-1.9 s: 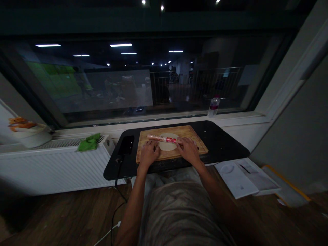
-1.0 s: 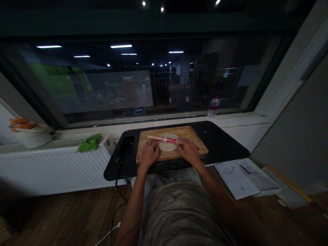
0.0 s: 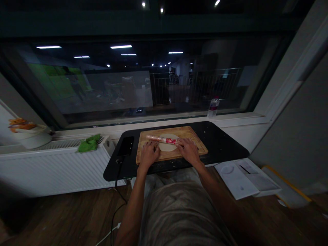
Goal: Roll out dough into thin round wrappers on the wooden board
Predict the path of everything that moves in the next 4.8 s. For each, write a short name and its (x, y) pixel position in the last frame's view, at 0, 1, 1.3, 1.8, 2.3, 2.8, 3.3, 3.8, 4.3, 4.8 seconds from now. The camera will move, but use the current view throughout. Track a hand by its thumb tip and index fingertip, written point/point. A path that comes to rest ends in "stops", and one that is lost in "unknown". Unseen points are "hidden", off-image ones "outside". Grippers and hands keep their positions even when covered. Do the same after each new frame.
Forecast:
left hand: (157, 147)/(159, 145) (156, 146)/(154, 136) (156, 146)/(156, 138) stops

